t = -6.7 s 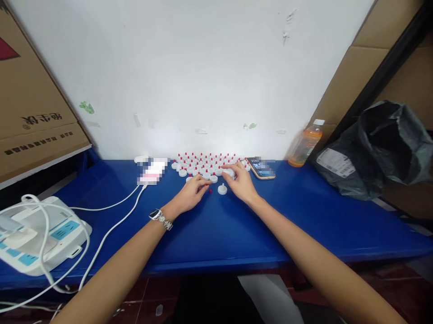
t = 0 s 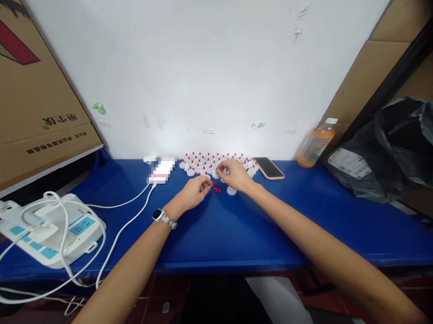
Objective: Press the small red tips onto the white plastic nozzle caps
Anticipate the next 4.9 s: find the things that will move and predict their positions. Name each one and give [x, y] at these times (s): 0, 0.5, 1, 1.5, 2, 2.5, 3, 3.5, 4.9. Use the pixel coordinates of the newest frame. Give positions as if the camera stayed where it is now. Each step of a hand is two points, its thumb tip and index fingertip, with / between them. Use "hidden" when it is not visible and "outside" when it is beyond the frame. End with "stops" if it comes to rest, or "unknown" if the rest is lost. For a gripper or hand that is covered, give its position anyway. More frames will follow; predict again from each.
white plastic nozzle cap: hidden [217, 171] [217, 170] [221, 178] [220, 174] [234, 172] hidden hidden hidden
left hand: [211, 187]/[214, 188] [212, 188]/[215, 189] [209, 175]/[207, 180] [216, 177]/[216, 183] [215, 167]/[219, 178] [207, 169]/[206, 174] [214, 186]/[217, 182] [196, 176]/[197, 175] unknown
right hand: [219, 172]/[217, 173] [214, 172]/[215, 170] [213, 170]/[210, 170] [220, 182]/[217, 177] [220, 176]/[213, 175] [230, 171]/[229, 169] [228, 176]/[227, 176] [214, 174]/[214, 176] [229, 171]/[227, 170]

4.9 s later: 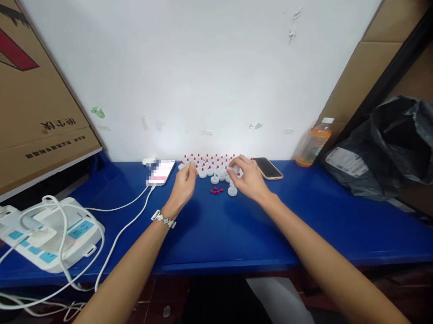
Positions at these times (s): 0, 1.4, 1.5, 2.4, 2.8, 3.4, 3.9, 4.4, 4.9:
white plastic nozzle cap: [232, 191] [232, 191] [232, 191] [232, 191] [232, 191] [232, 191] [232, 191] [227, 191] [221, 193]
white plastic nozzle cap: hidden hidden [206, 171] [217, 179] [234, 173] hidden hidden hidden hidden
right hand: [228, 172]/[226, 172] [204, 174]/[206, 170] [202, 172]/[205, 169] [217, 181]/[213, 175] [228, 174]/[226, 172] [212, 170]/[209, 170] [205, 172]/[204, 170] [229, 190]/[226, 190] [224, 177]/[222, 176]

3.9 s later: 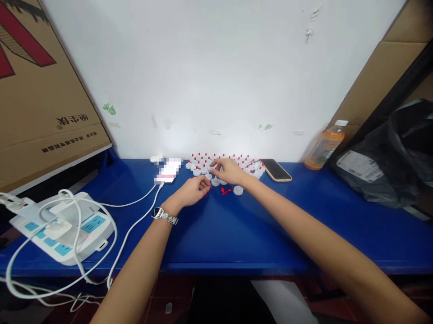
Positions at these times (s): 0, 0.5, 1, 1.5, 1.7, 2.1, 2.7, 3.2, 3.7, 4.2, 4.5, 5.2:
white plastic nozzle cap: [238, 190] [236, 191] [231, 193] [231, 193] [231, 193] [231, 193] [231, 193] [231, 193] [231, 193] [232, 194] [224, 201] [206, 191]
white plastic nozzle cap: hidden hidden hidden hidden hidden hidden [231, 182] [253, 170] [239, 191] [240, 192] [237, 198] [224, 196]
left hand: [211, 189]/[210, 188] [214, 193]/[212, 192] [216, 186]/[216, 186] [221, 183]/[220, 185] [222, 183]/[221, 184] [221, 182]/[220, 184] [227, 179]/[222, 186] [211, 166]/[210, 178] [224, 180]/[223, 180] [233, 191]/[233, 189] [227, 195]/[224, 197] [209, 188]/[207, 188]
right hand: [213, 171]/[212, 169] [238, 190]/[235, 190] [233, 177]/[231, 175] [233, 173]/[233, 170] [230, 175]/[230, 171] [226, 166]/[227, 167] [229, 183]/[224, 178] [248, 171]/[247, 170] [242, 190]/[240, 190] [243, 193]/[240, 192] [239, 198]/[235, 197] [225, 195]/[224, 194]

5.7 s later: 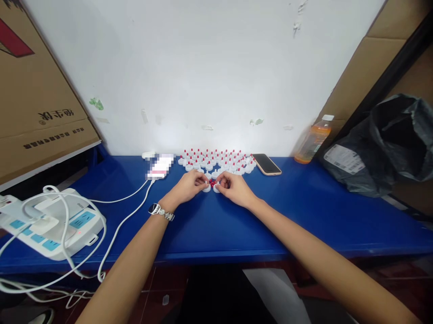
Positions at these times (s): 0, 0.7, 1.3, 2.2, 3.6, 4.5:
white plastic nozzle cap: hidden hidden [233, 179] [219, 185] stops
left hand: [210, 185]/[208, 185] [209, 179]/[204, 176] [215, 176]/[213, 177] [211, 182]/[211, 182] [216, 173]/[215, 178] [213, 160]/[212, 175]
right hand: [217, 187]/[216, 185] [229, 177]/[230, 175] [234, 178]/[234, 178] [222, 184]/[221, 180] [219, 176]/[214, 170] [220, 168]/[213, 170]

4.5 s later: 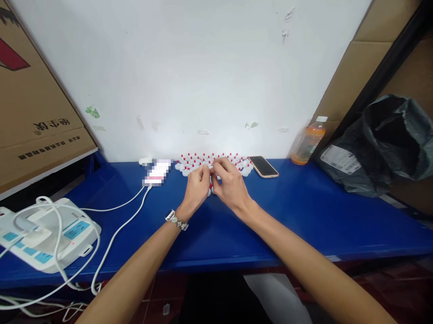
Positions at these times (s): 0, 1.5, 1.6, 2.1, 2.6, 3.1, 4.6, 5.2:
left hand: [208, 165]/[207, 180] [205, 174]/[207, 178] [204, 175]/[206, 179] [207, 176]/[208, 179] [208, 175]/[208, 179] [210, 173]/[208, 175] [206, 172]/[207, 177] [217, 176]/[216, 181]
right hand: [215, 173]/[208, 175] [223, 183]/[222, 183] [223, 182]/[221, 181] [224, 182]/[221, 180] [222, 167]/[225, 165] [220, 171]/[216, 169] [224, 185]/[224, 185] [236, 179]/[237, 174]

